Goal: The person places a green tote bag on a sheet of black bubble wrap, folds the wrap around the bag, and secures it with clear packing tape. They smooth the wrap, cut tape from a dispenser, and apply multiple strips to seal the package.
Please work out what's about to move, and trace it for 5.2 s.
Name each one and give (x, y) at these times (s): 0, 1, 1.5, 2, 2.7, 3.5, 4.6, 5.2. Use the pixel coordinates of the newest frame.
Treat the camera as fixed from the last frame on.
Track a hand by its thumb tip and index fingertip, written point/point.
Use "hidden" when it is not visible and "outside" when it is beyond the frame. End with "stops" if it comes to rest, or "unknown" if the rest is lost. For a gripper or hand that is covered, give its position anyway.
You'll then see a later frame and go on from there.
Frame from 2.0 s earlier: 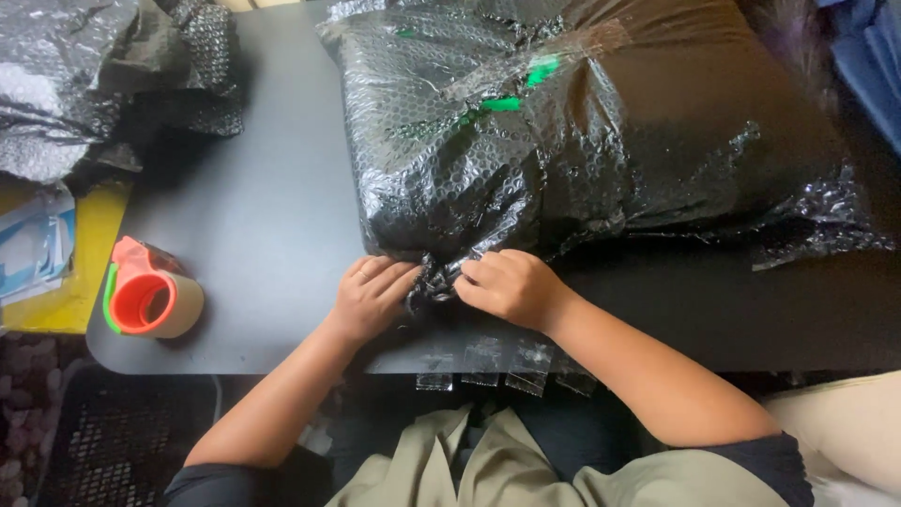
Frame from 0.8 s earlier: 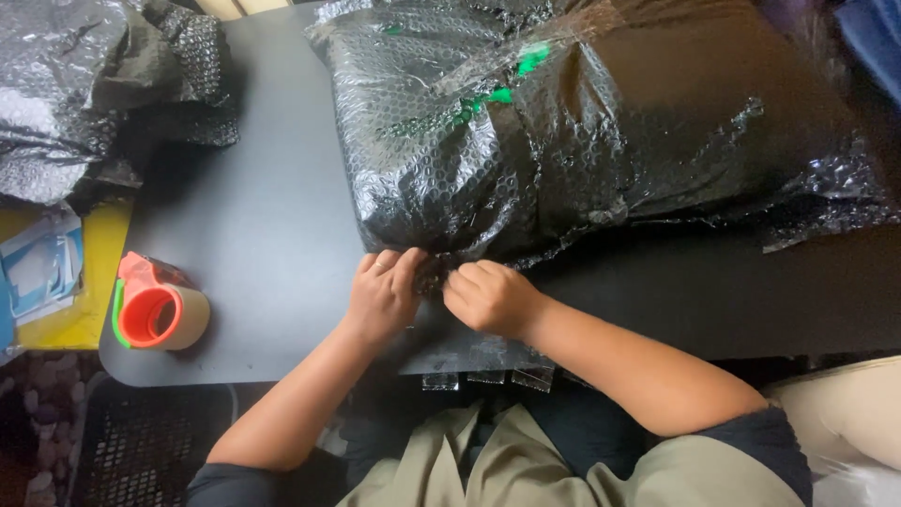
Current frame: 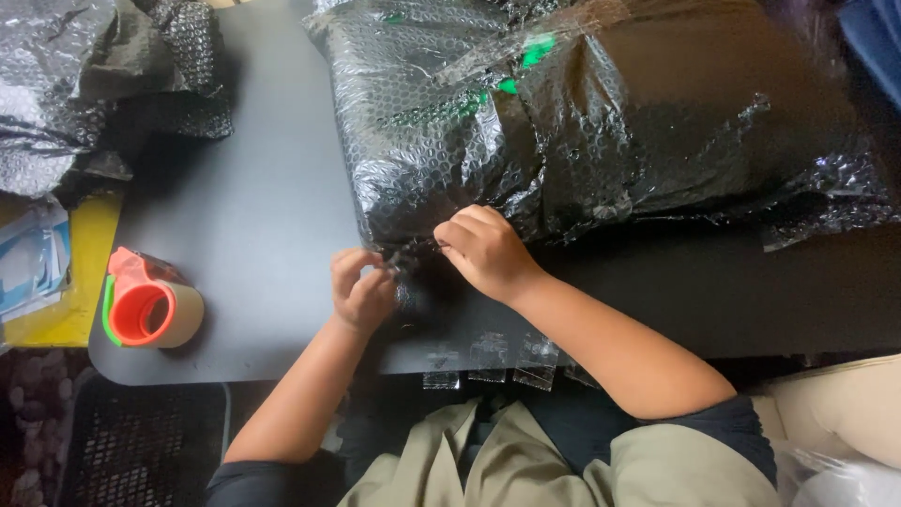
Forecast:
black bubble-wrapped package: (577, 107) (589, 123) (568, 139) (566, 145) (566, 129) (577, 118) (541, 107) (547, 104)
clear tape strip: hidden (646, 358) (645, 358) (447, 331) (401, 240) hidden hidden hidden
left hand: (392, 267)/(394, 267) (405, 255)/(394, 244) (408, 254)/(395, 245) (404, 253)/(393, 245) (403, 245)/(392, 240) (412, 255)/(391, 225) (625, 271)/(656, 260) (641, 278)/(649, 269)
right hand: (443, 236)/(441, 242) (722, 307)/(721, 303) (653, 369)/(655, 369) (468, 335)/(471, 347) (411, 252)/(434, 263) (418, 274)/(403, 234) (693, 305)/(740, 292) (625, 311)/(643, 253)

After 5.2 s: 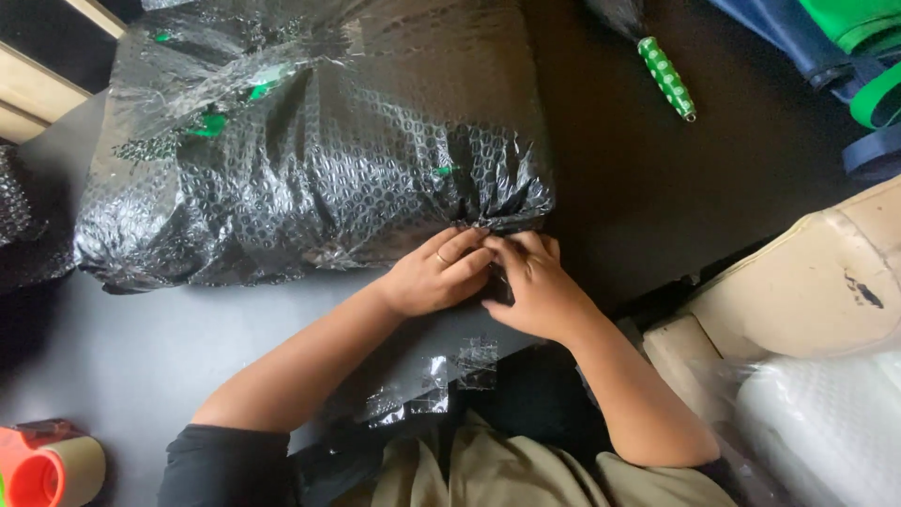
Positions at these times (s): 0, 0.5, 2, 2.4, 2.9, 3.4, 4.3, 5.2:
black bubble-wrapped package: (324, 141) (327, 142) (322, 163) (308, 173) (301, 174) (304, 169) (314, 170) (311, 167)
clear tape strip: (477, 363) (477, 363) (477, 363) (477, 363) (450, 377) (495, 273) (509, 244) (491, 237)
left hand: (489, 271)/(493, 261) (482, 250)/(481, 245) (474, 252)/(488, 240) (457, 258)/(481, 244) (454, 258)/(478, 245) (456, 256)/(476, 245) stops
right hand: (495, 304)/(486, 245) (516, 243)/(516, 253) (532, 265)/(555, 164) (503, 375)/(513, 380) (463, 393)/(468, 395) (491, 296)/(502, 296) (496, 243)/(518, 257) (493, 232)/(489, 239)

